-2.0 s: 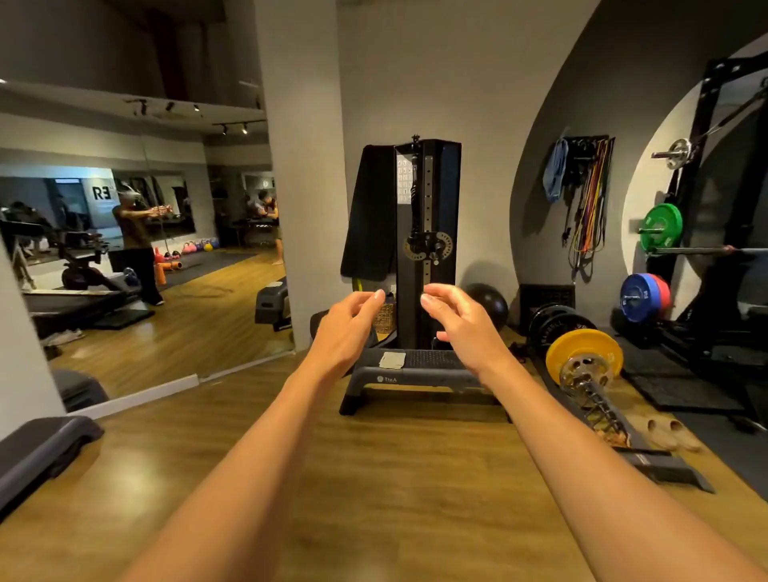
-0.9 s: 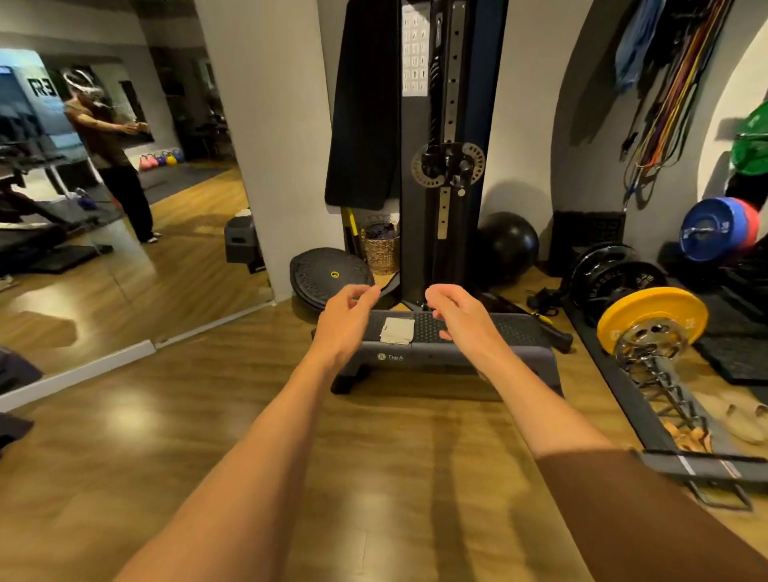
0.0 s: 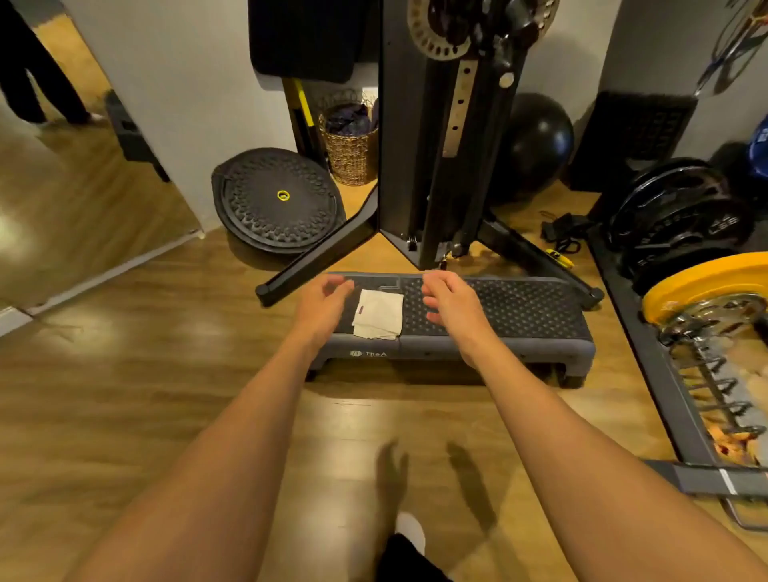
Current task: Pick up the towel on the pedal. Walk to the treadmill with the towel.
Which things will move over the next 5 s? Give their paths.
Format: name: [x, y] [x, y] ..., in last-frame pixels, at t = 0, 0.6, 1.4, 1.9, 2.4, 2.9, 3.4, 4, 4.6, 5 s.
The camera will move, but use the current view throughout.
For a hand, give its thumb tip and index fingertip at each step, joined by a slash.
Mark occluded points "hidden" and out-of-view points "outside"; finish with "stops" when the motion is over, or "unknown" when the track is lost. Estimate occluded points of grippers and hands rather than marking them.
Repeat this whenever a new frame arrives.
small white towel: [379, 313] [379, 313] [378, 310] [331, 202] [113, 78] outside hidden hidden hidden hidden
left hand: [350, 280]/[347, 278] [360, 274]/[360, 277] [372, 299]/[368, 304] [317, 188]/[312, 190] [51, 18]/[66, 65] unknown
right hand: [427, 271]/[423, 270] [397, 272]/[398, 278] [384, 309]/[391, 310] [336, 195]/[339, 198] [107, 48]/[105, 51] unknown

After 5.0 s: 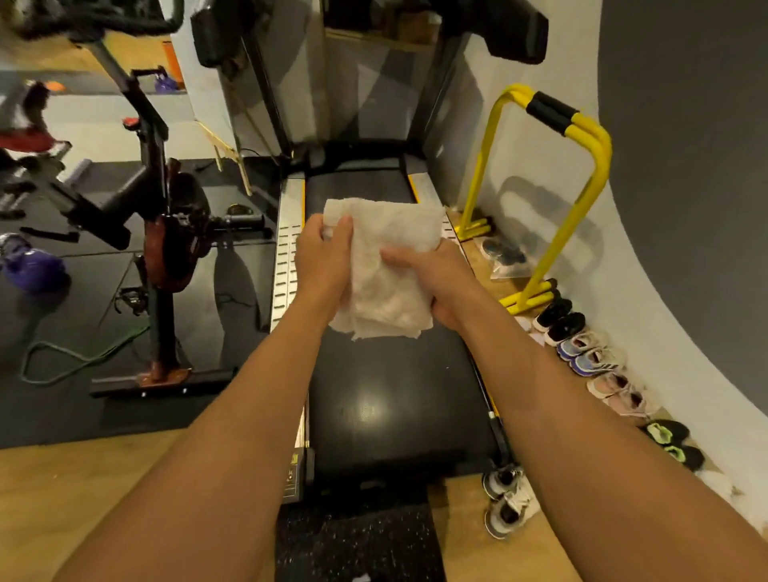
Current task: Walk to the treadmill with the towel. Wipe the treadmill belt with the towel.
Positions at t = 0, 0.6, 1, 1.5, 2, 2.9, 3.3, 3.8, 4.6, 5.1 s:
small white towel: [382, 266] [372, 152] [346, 122] [356, 59] [348, 82] [332, 159] [319, 174] [318, 180] [326, 168] [337, 172]
left hand: [347, 213]/[345, 233] [344, 133]/[347, 131] [330, 114]/[332, 110] [337, 62]/[335, 66] [337, 86]/[341, 90] [312, 173]/[306, 171] [305, 185]/[299, 183] stops
right hand: [379, 250]/[390, 242] [369, 133]/[374, 133] [338, 107]/[343, 111] [354, 53]/[355, 52] [341, 82]/[343, 81] [337, 159]/[332, 156] [324, 178]/[321, 174] [321, 176]/[318, 178] [328, 170]/[322, 168] [343, 174]/[342, 173]

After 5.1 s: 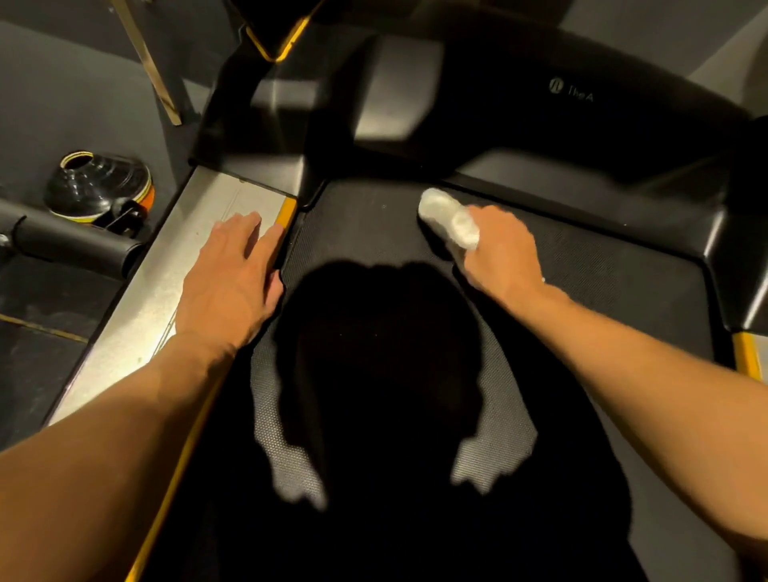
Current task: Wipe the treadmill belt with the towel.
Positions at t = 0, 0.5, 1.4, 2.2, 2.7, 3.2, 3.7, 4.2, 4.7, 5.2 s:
small white towel: [450, 220] [389, 275] [427, 224] [550, 228] [582, 270] [564, 287] [611, 316] [723, 307] [633, 313] [521, 309]
left hand: [278, 279]/[271, 228] [259, 274]/[265, 222] [266, 275]/[272, 221] [381, 308]/[394, 265] [410, 299]/[403, 266] [416, 297]/[408, 265] [420, 309]/[412, 268] [424, 306]/[414, 269] [425, 304]/[416, 267] [403, 306]/[418, 264]
right hand: [472, 240]/[467, 230] [410, 290]/[402, 283] [447, 242]/[440, 240] [572, 257]/[559, 258] [606, 279]/[594, 279] [582, 305]/[569, 297] [634, 333]/[620, 324] [724, 320]/[721, 301] [647, 338]/[636, 331] [527, 327]/[521, 324]

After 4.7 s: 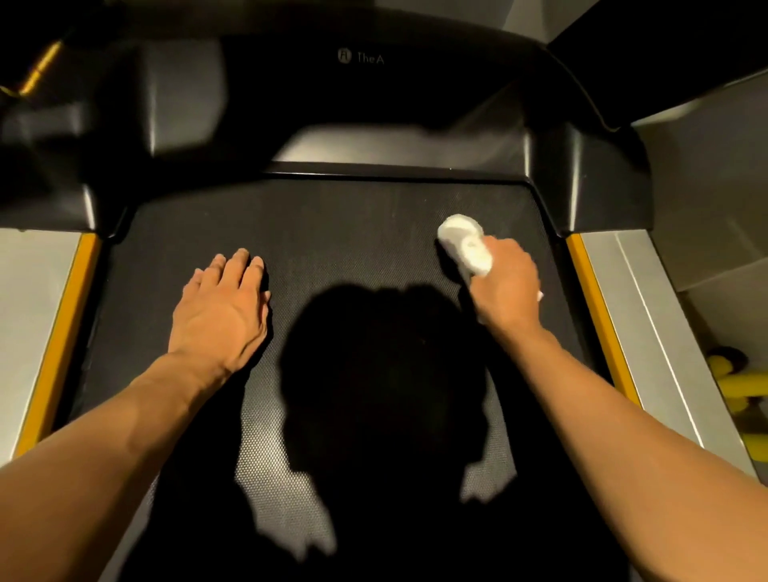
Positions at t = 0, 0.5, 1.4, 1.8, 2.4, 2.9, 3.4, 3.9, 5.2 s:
small white towel: [466, 246] [364, 273] [238, 333] [198, 323] [159, 337] [210, 262] [269, 263] [308, 321] [492, 264]
left hand: [264, 297]/[251, 264] [241, 307]/[250, 261] [110, 330]/[80, 286] [55, 344]/[63, 288] [63, 342]/[64, 295] [53, 335]/[64, 291] [95, 339]/[64, 290] [194, 321]/[195, 285] [282, 347]/[296, 303]
right hand: [482, 265]/[474, 262] [372, 288]/[371, 288] [259, 339]/[259, 335] [231, 340]/[213, 332] [156, 335]/[167, 323] [220, 273]/[216, 256] [291, 287]/[282, 269] [327, 347]/[308, 322] [496, 286]/[486, 262]

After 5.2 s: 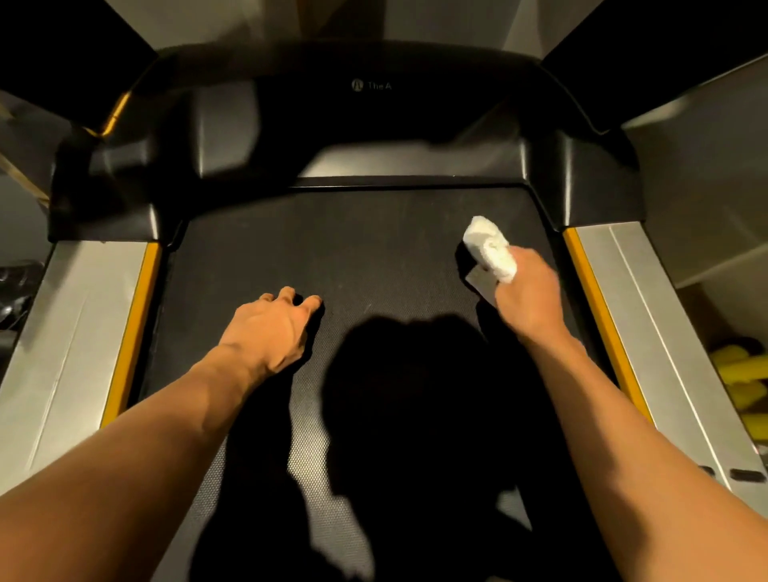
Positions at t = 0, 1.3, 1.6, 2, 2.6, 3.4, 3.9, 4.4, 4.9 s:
small white towel: [488, 254] [508, 298] [464, 340] [453, 350] [465, 294] [291, 401] [261, 399] [231, 391] [205, 422]
left hand: [309, 332]/[319, 295] [339, 328]/[345, 292] [336, 328]/[344, 294] [350, 319]/[349, 294] [329, 319]/[333, 285] [191, 367]/[187, 325] [140, 385]/[132, 337] [136, 377]/[119, 339] [103, 423]/[101, 377]
right hand: [493, 273]/[484, 254] [507, 305]/[511, 295] [467, 350]/[466, 338] [469, 342]/[472, 335] [453, 301]/[464, 307] [318, 400]/[286, 383] [290, 394]/[257, 379] [271, 395]/[246, 366] [236, 415]/[213, 400]

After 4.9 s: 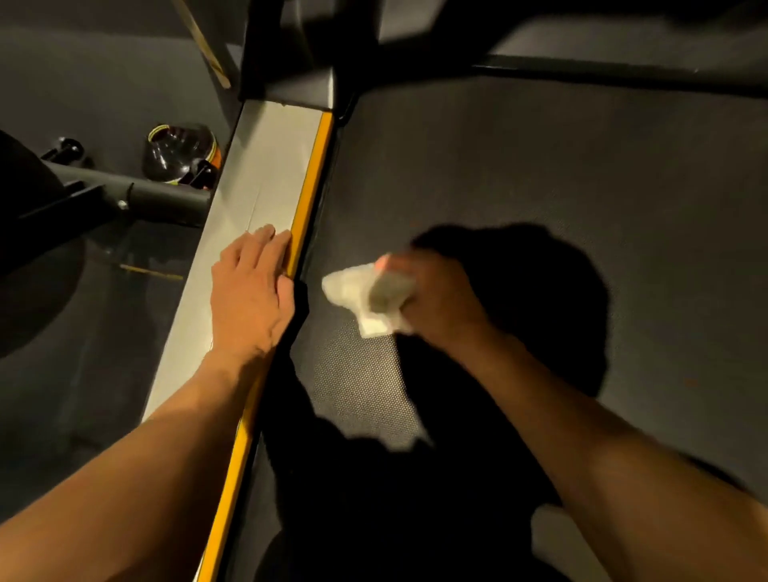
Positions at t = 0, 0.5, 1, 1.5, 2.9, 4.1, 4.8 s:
small white towel: [370, 296] [346, 315] [341, 298] [357, 308] [425, 430] [652, 354] [732, 334]
left hand: [285, 274]/[282, 234] [283, 272]/[279, 234] [279, 272]/[278, 234] [282, 264]/[279, 233] [306, 278]/[282, 252] [379, 413]/[382, 315] [380, 415]/[382, 315]
right hand: [397, 298]/[379, 278] [358, 311]/[339, 275] [374, 303]/[342, 271] [391, 331]/[359, 295] [442, 439]/[430, 426] [692, 383]/[665, 338] [755, 388]/[733, 341]

